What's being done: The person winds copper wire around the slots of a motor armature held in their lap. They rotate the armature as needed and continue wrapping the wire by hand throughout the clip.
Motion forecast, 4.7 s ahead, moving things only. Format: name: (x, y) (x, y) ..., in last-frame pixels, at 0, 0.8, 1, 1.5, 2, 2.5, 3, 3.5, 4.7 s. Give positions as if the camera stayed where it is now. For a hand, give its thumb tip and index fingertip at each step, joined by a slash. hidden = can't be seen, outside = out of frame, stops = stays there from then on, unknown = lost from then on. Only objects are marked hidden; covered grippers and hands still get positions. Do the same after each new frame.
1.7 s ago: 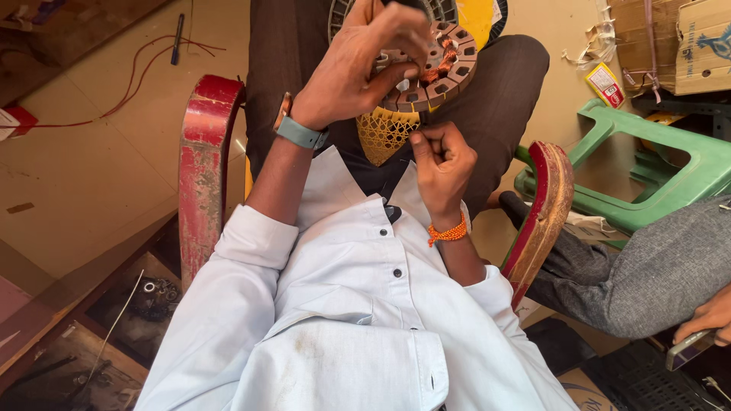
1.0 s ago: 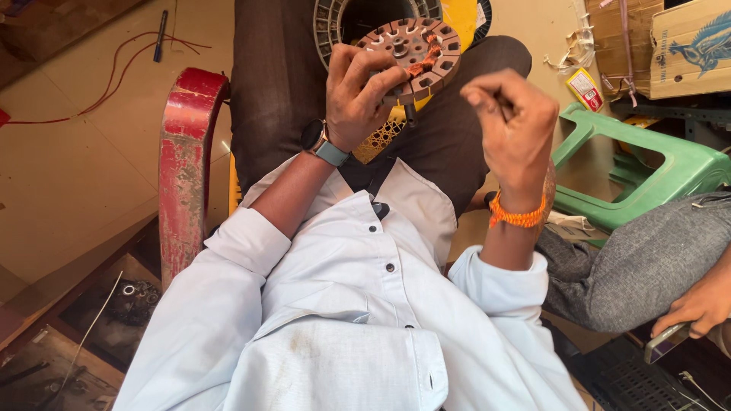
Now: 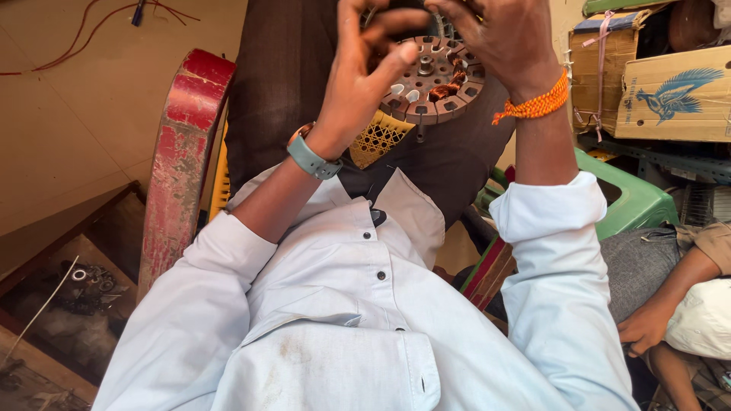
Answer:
thin copper wire: (437, 79) (417, 126) (430, 117) (462, 96) (438, 20) (445, 50) (451, 76) (457, 100) hidden
left hand: (409, 58)/(380, 2) (426, 130)/(443, 66) (417, 105)/(448, 73) (411, 92)/(414, 84) (425, 124)/(413, 81) (433, 85)/(439, 19) (428, 129)/(455, 71) (412, 96)/(417, 87) (427, 89)/(436, 31)

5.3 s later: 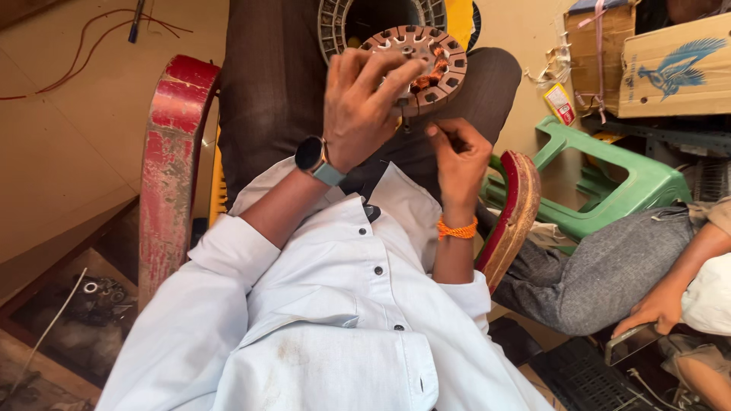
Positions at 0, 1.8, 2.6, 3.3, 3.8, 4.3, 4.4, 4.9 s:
slotted round motor armature with shaft: (411, 69) (401, 50) (407, 8) (411, 25) (414, 52) (414, 47) (414, 47) (416, 26)
thin copper wire: hidden outside (412, 54) (414, 29) (415, 14) hidden hidden hidden
left hand: (397, 96)/(423, 55) (401, 85)/(397, 32) (383, 3)/outside (404, 36)/(399, 7) (398, 73)/(406, 43) (397, 66)/outside (393, 69)/outside (385, 44)/outside
right hand: (432, 128)/(433, 131) outside (425, 55)/(432, 58) (461, 31)/(471, 32) outside outside outside (435, 54)/(440, 59)

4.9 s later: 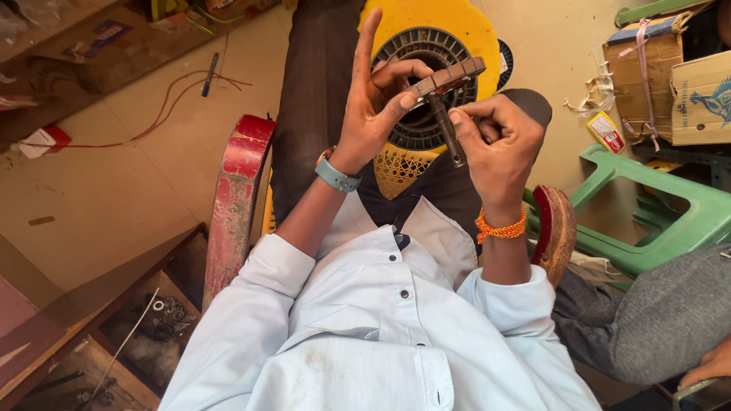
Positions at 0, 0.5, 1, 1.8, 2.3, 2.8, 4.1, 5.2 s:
slotted round motor armature with shaft: (442, 83) (440, 82) (441, 83) (441, 83) (445, 104) (436, 97) (442, 91) (441, 94)
thin copper wire: hidden hidden hidden hidden (440, 58) (422, 61) (447, 107) hidden
left hand: (414, 100)/(372, 17) (411, 99)/(400, 43) (435, 115)/(415, 58) (436, 94)/(432, 68) (445, 129)/(431, 82) (425, 119)/(398, 84) (427, 118)/(437, 79) (439, 104)/(425, 92)
right hand: (460, 105)/(465, 109) (470, 105)/(473, 113) (459, 138)/(462, 133) (505, 53)/(509, 49) (440, 39)/(449, 34) (423, 46)/(432, 39) (452, 113)/(455, 112) (473, 38)/(483, 38)

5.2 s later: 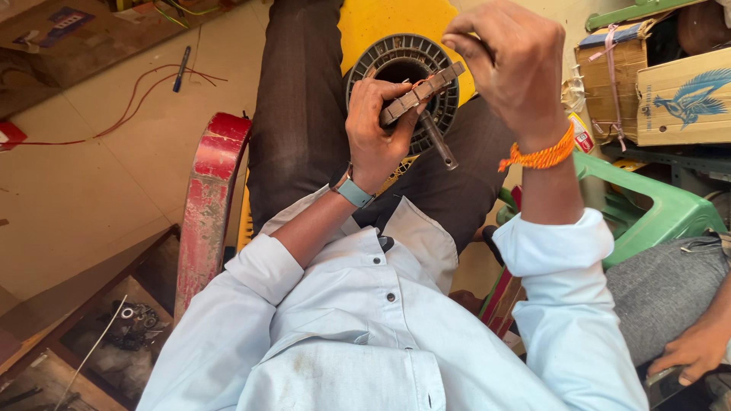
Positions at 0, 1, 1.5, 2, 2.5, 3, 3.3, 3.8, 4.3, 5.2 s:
thin copper wire: hidden hidden hidden hidden hidden hidden hidden (403, 60) (426, 90) hidden
left hand: (420, 104)/(406, 91) (421, 110)/(412, 90) (413, 95)/(402, 82) (423, 102)/(409, 80) (422, 102)/(408, 80) (423, 101)/(408, 80) (425, 105)/(410, 85) (414, 102)/(381, 68) (410, 108)/(363, 30) (420, 102)/(409, 83)
right hand: (454, 38)/(464, 38) (412, 74)/(425, 71) (426, 135)/(432, 135) (480, 93)/(482, 97) (473, 47)/(477, 56) (475, 27)/(472, 32) (448, 31)/(448, 29) (395, 44)/(408, 37) (425, 83)/(431, 81) (493, 83)/(497, 85)

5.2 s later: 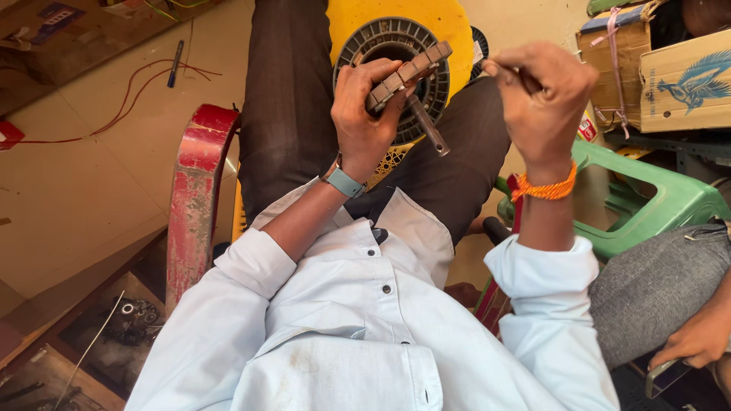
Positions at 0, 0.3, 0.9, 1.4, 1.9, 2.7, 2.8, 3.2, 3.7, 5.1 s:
thin copper wire: hidden hidden (407, 47) hidden hidden (439, 54) (437, 45) hidden hidden (373, 34)
left hand: (407, 88)/(395, 67) (407, 86)/(395, 67) (404, 86)/(369, 72) (398, 91)/(366, 33) (402, 97)/(374, 53) (411, 87)/(400, 68) (411, 86)/(400, 68) (419, 92)/(399, 65) (415, 88)/(401, 60) (393, 97)/(365, 64)
right hand: (481, 65)/(485, 67) (468, 24)/(471, 27) (395, 30)/(404, 23) (411, 54)/(420, 49) (434, 108)/(440, 111) (463, 48)/(464, 49) (463, 41)/(464, 45) (471, 44)/(469, 47) (468, 100)/(465, 99) (367, 17)/(376, 7)

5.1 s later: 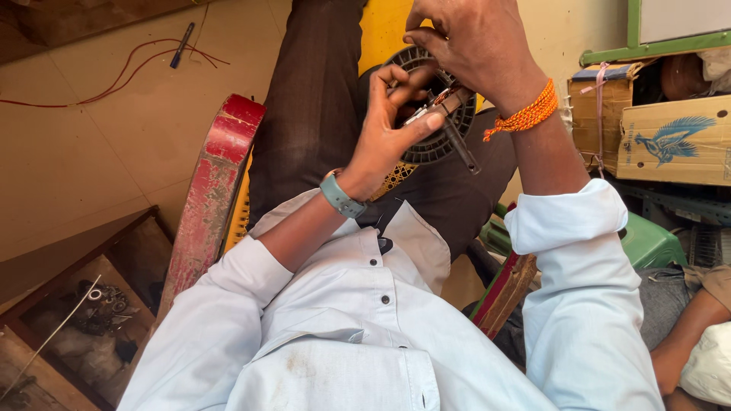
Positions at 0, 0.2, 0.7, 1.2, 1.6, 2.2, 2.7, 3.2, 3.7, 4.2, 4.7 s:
slotted round motor armature with shaft: (440, 108) (441, 109) (450, 97) (441, 84) (440, 84) (450, 96) (447, 96) (448, 99) (448, 99) (447, 114) (432, 105)
thin copper wire: (418, 55) (432, 63) (452, 134) hidden hidden hidden hidden hidden (478, 72) (434, 66) (434, 80)
left hand: (434, 117)/(407, 81) (434, 118)/(405, 68) (432, 118)/(430, 94) (408, 98)/(391, 50) (409, 105)/(398, 59) (456, 116)/(423, 62) (454, 110)/(442, 87) (445, 110)/(443, 77) (442, 109)/(437, 92) (448, 132)/(421, 100) (437, 121)/(399, 54)
right hand: (416, 38)/(425, 30) (431, 65)/(440, 63) (461, 138)/(467, 139) (463, 127)/(465, 125) (471, 128)/(463, 120) (470, 148)/(456, 134) (477, 148)/(468, 137) (499, 138)/(495, 132) (500, 60)/(503, 61) (431, 44)/(439, 40) (437, 70)/(448, 71)

